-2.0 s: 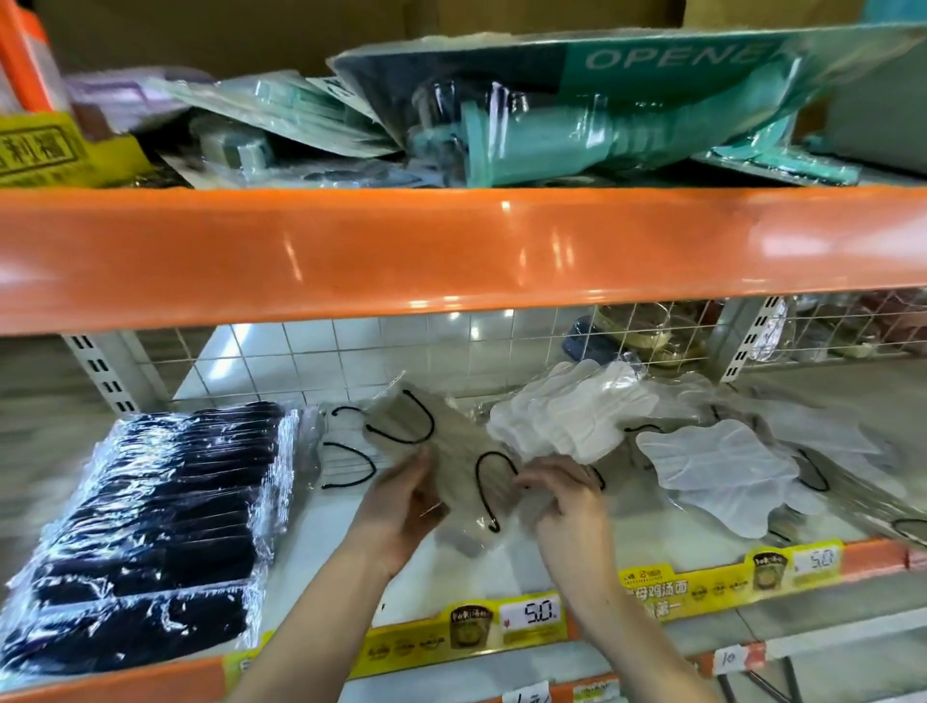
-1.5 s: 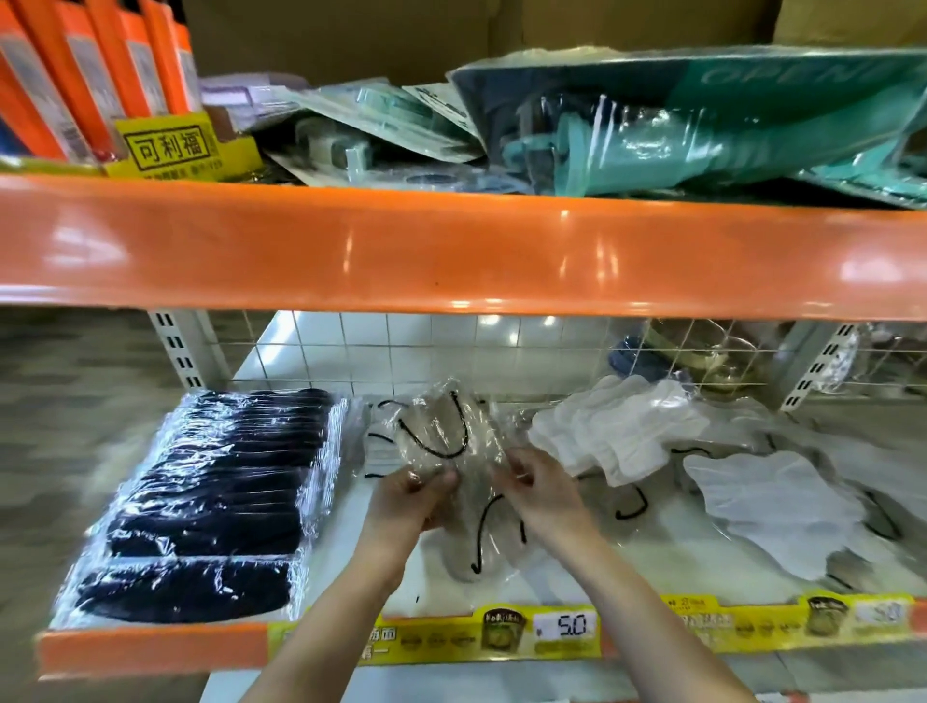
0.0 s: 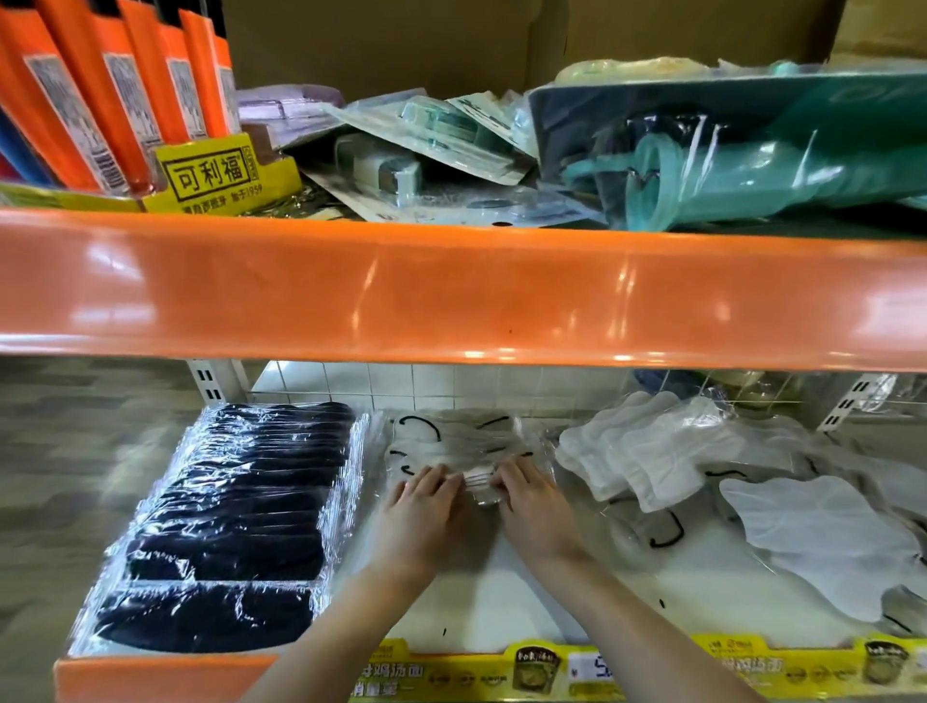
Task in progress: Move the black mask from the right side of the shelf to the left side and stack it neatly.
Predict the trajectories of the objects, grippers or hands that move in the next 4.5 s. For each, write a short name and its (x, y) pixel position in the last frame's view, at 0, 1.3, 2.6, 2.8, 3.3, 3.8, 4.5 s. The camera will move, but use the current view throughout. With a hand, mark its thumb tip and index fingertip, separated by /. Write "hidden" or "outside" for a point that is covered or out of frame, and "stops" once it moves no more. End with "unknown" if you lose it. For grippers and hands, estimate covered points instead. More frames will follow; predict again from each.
wrapped grey mask with black ear loops: (469, 493) (453, 483) (458, 486) (462, 489) (461, 491) (464, 495) (465, 511)
left hand: (457, 497)/(462, 470) (438, 452)/(423, 430) (445, 466)/(423, 435) (440, 448)/(438, 407) (431, 450)/(433, 417) (458, 465)/(444, 436) (445, 444)/(436, 419)
right hand: (502, 519)/(494, 494) (482, 484)/(474, 443) (494, 442)/(498, 422) (497, 446)/(492, 422) (502, 444)/(496, 431) (486, 473)/(490, 428) (496, 467)/(489, 437)

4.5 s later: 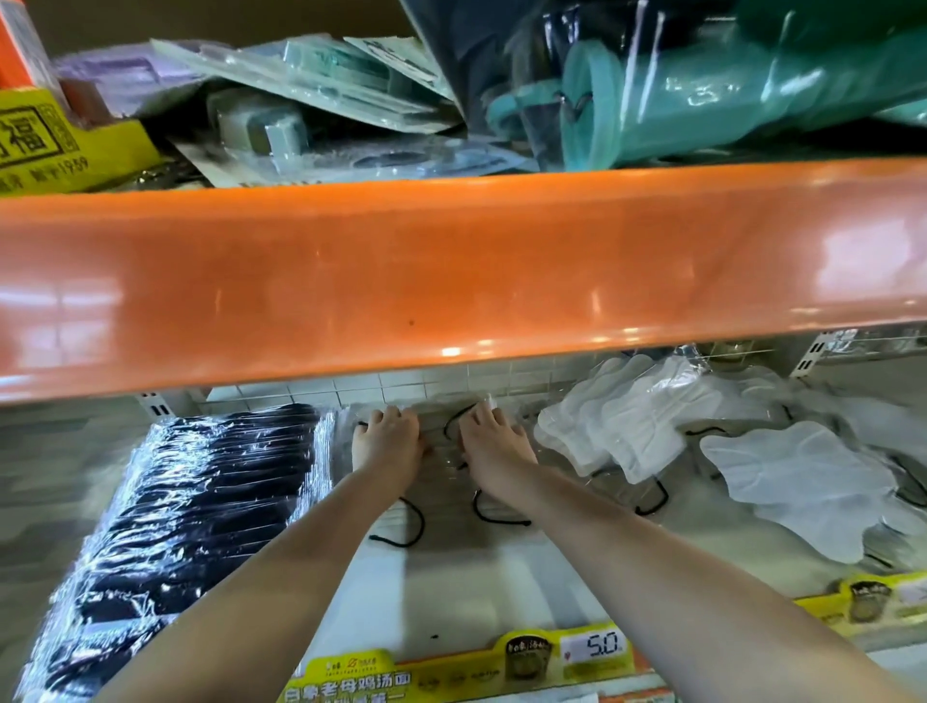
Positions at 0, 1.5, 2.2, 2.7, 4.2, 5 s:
left hand: (418, 434)/(407, 409) (403, 486)/(393, 457) (406, 535)/(388, 505) (459, 510)/(440, 485) (589, 513)/(603, 477) (612, 498)/(639, 504)
right hand: (474, 451)/(464, 421) (461, 431)/(453, 419) (455, 470)/(459, 448) (471, 454)/(466, 427) (637, 517)/(636, 523) (626, 506)/(612, 510)

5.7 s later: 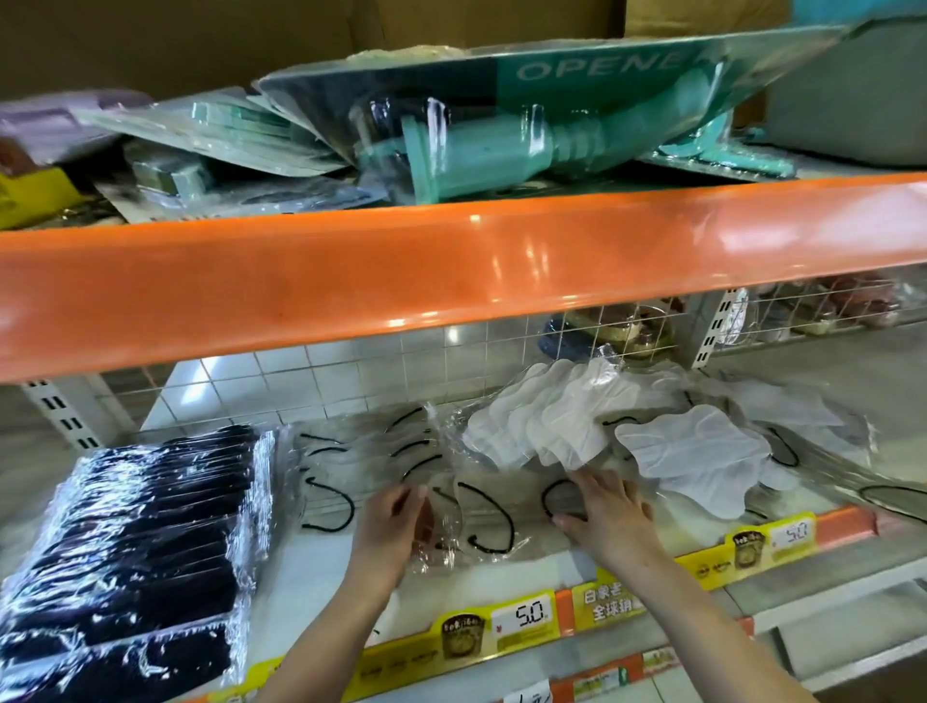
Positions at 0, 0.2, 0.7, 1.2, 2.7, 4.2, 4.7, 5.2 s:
wrapped grey mask with black ear loops: (432, 522) (420, 535) (383, 503) (360, 500) (378, 504) (367, 497) stops
wrapped grey mask with black ear loops: (524, 515) (541, 524) (550, 527) (550, 527) (550, 527) (535, 537) (515, 535) (495, 504)
left hand: (419, 485)/(429, 508) (402, 505)/(415, 510) (280, 491)/(299, 478) (259, 490)/(258, 477) (388, 499)/(363, 464) (493, 582)/(482, 535) (479, 514)/(487, 499) (436, 497)/(441, 500)
right hand: (554, 508)/(568, 460) (572, 509)/(576, 472) (506, 462)/(523, 449) (443, 476)/(442, 454) (399, 520)/(397, 472) (500, 562)/(508, 532) (522, 547)/(520, 504) (519, 459)/(513, 448)

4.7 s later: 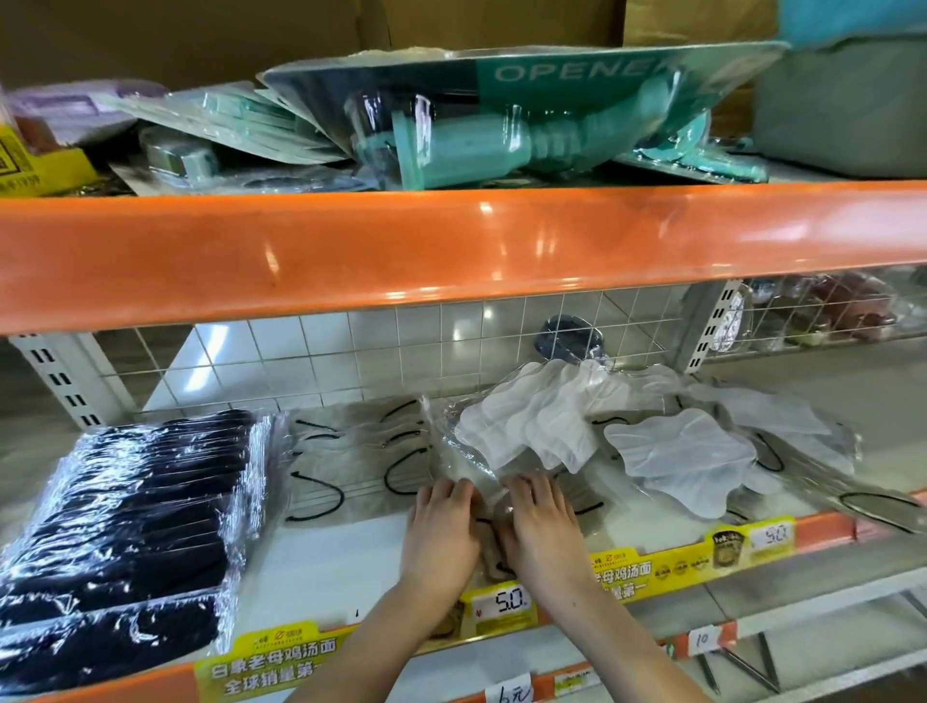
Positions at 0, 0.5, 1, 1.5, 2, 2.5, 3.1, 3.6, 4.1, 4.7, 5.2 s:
wrapped grey mask with black ear loops: (500, 525) (479, 491) (371, 502) (365, 492) (360, 485) stops
wrapped grey mask with black ear loops: hidden hidden hidden hidden hidden hidden (463, 418) (483, 433) (480, 425) (478, 429) (486, 428)
bunch of wrapped white masks: (532, 416) (532, 416) (532, 416) (532, 416) (532, 416) (532, 416) (552, 402) (559, 399) (569, 403) (568, 396) (575, 393)
left hand: (466, 503)/(475, 490) (424, 484)/(429, 487) (305, 501)/(300, 473) (369, 569)/(366, 491) (335, 512)/(363, 465) (404, 485)/(407, 448) (456, 473)/(469, 447) (475, 411)/(472, 425) (497, 451)/(510, 442) (464, 437)/(466, 413) (481, 421)/(484, 417)
right hand: (507, 538)/(507, 496) (506, 450)/(502, 440) (470, 485)/(464, 466) (453, 475)/(450, 457) (384, 577)/(409, 517) (424, 504)/(424, 474) (508, 442)/(507, 430) (534, 435)/(540, 447) (506, 467)/(514, 416) (524, 440)/(520, 430) (504, 447)/(518, 431)

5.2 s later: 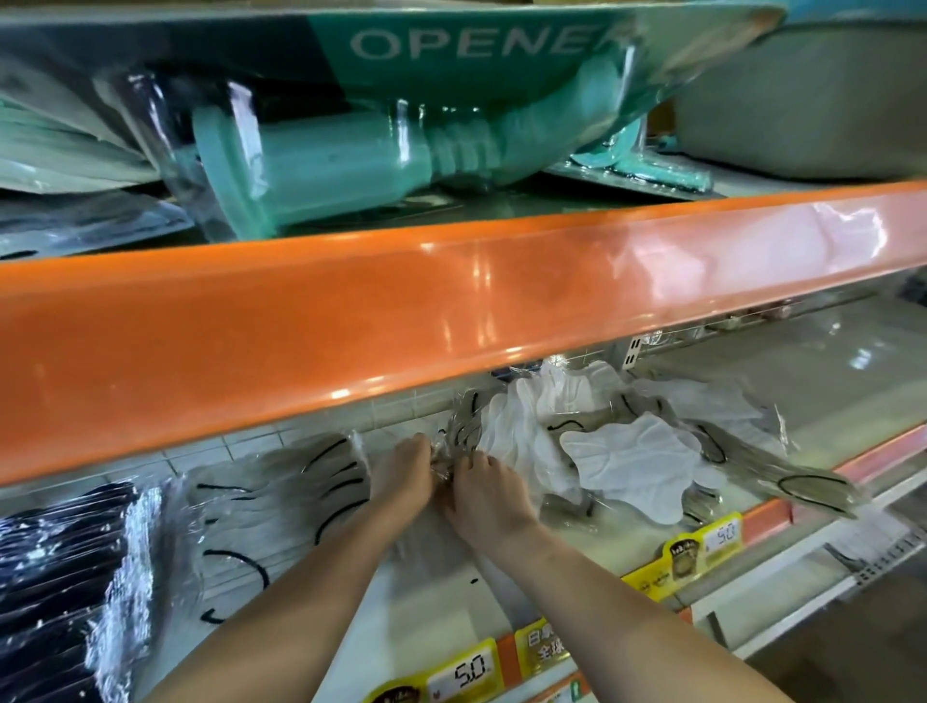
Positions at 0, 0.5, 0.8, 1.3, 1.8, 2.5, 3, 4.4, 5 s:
wrapped grey mask with black ear loops: (427, 461) (370, 433) (365, 458) (333, 507) (309, 526) (317, 557) (293, 568) (282, 557) (282, 557)
left hand: (421, 453)/(425, 447) (334, 448)/(326, 429) (342, 491)/(335, 479) (243, 492)/(248, 497) (232, 557)/(251, 534) (322, 586)/(301, 559) (296, 622)/(289, 600) (453, 469)/(438, 451) (467, 470)/(470, 455)
right hand: (449, 481)/(463, 459) (435, 489)/(473, 450) (400, 450)/(396, 478) (367, 518)/(377, 502) (396, 489)/(400, 479) (382, 596)/(351, 559) (335, 569)/(345, 501) (476, 514)/(463, 465) (477, 507)/(471, 470)

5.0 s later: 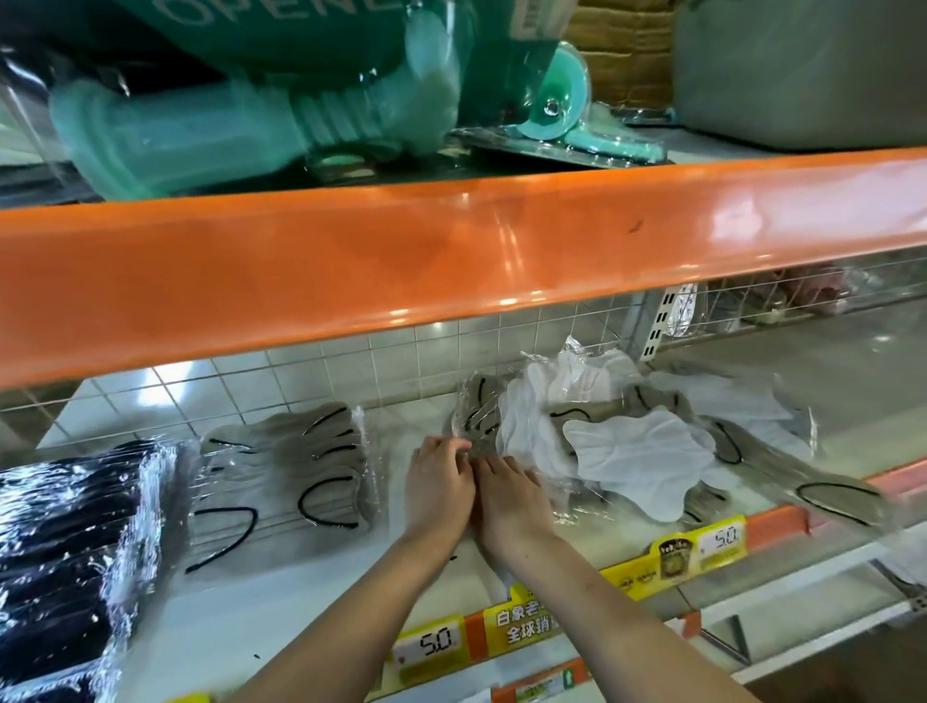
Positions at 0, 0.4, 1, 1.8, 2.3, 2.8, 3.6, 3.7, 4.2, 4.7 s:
wrapped grey mask with black ear loops: (478, 442) (478, 452) (461, 455) (367, 449) (347, 487) (285, 529) (284, 525) (279, 522) stops
left hand: (459, 452)/(465, 438) (457, 451)/(462, 434) (444, 446)/(455, 458) (303, 451)/(319, 430) (352, 549)/(341, 494) (266, 570)/(295, 548) (286, 576)/(287, 537) (307, 572)/(308, 531) (435, 485)/(434, 454) (453, 485)/(446, 448)
right hand: (467, 488)/(465, 452) (489, 459)/(482, 455) (478, 467)/(470, 462) (431, 449)/(438, 454) (401, 478)/(400, 476) (328, 577)/(339, 534) (288, 581)/(301, 551) (320, 549)/(317, 531) (441, 491)/(439, 457) (457, 530)/(469, 483)

